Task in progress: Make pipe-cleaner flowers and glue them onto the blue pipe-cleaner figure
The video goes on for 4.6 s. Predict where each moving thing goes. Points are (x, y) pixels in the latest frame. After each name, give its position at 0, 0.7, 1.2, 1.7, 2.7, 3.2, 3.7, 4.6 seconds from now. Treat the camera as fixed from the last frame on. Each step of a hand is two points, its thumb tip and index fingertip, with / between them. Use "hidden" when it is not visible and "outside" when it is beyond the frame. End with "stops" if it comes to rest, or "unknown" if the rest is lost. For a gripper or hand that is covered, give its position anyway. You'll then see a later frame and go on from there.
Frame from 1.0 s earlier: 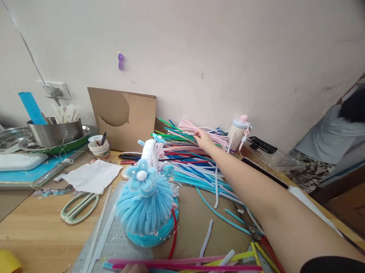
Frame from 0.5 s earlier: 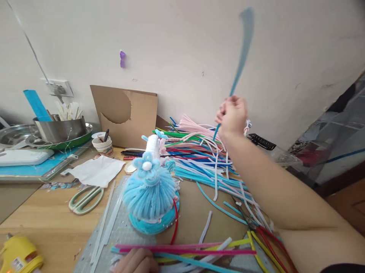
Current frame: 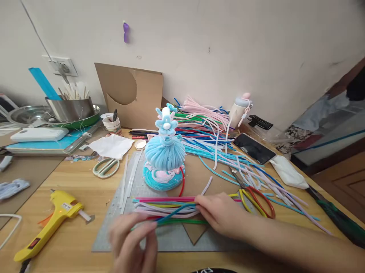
bunch of multicolored pipe cleaners: (180, 210) (185, 208) (185, 208) (185, 208) (185, 208) (185, 208) (189, 209) (183, 209)
teal pipe cleaner: (185, 208) (202, 205) (202, 205) (202, 205) (202, 205) (202, 205) (203, 211) (186, 207)
olive green pipe cleaner: hidden hidden hidden hidden hidden (320, 49) (199, 206) (187, 202)
left hand: (147, 225)/(156, 225) (162, 220)/(179, 206) unknown
right hand: (200, 206)/(200, 210) (208, 136)/(207, 139) (180, 111)/(180, 110) (175, 111)/(177, 111) unknown

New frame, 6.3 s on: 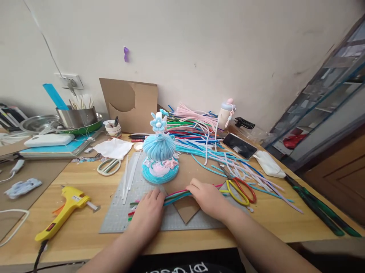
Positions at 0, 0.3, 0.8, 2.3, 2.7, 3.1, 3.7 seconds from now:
blue pipe-cleaner figure: (160, 152) (160, 152) (160, 152) (160, 152) (164, 154) (166, 153) (167, 148)
bunch of multicolored pipe cleaners: (176, 196) (179, 199) (185, 193) (180, 193) stops
teal pipe cleaner: (177, 196) (179, 201) (185, 193) stops
left hand: (161, 202)/(165, 202) (170, 210)/(161, 209) (167, 197)/(161, 200) (134, 151)/(145, 155) (138, 161)/(146, 166) (145, 173)/(150, 172) (151, 180)/(153, 176)
right hand: (190, 194)/(188, 193) (196, 198)/(200, 199) (205, 192)/(210, 196) (189, 157)/(179, 164) (192, 153)/(183, 159) unknown

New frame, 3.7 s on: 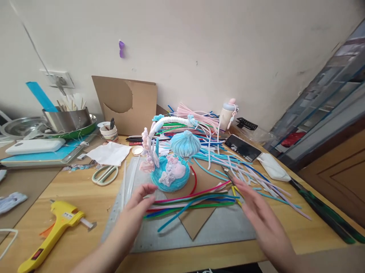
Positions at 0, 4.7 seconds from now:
left hand: (154, 194)/(155, 188) (153, 201)/(156, 204)

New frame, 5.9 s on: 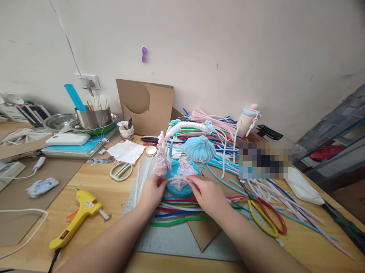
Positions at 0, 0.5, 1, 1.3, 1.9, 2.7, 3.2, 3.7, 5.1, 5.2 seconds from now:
pale pink pipe cleaner: (180, 179) (198, 210) (190, 258) (194, 240) (177, 230) (197, 249) (197, 248) (199, 248) (212, 247) (214, 249)
pair of translucent glue sticks: (137, 182) (137, 182) (137, 182) (137, 182) (137, 182) (129, 194) (129, 199) (127, 205) (208, 214) (208, 216)
single translucent glue stick: (145, 174) (145, 174) (145, 174) (145, 174) (145, 174) (138, 188) (147, 187) (149, 188) (150, 182) (150, 182)
left hand: (168, 181)/(167, 182) (171, 206)/(166, 213) (185, 253)/(177, 262) (144, 241)/(138, 252) (153, 205)/(151, 211) (138, 164)/(136, 169) (141, 195)/(142, 192) (142, 202)/(140, 201) (204, 222)/(200, 237) (205, 223)/(199, 238)
right hand: (192, 183)/(186, 180) (234, 214)/(225, 219) (203, 264)/(195, 267) (265, 228)/(257, 230) (200, 247)/(196, 259) (204, 251)/(203, 264) (204, 249)/(204, 262) (207, 249)/(203, 261) (217, 192)/(202, 208) (215, 192)/(205, 212)

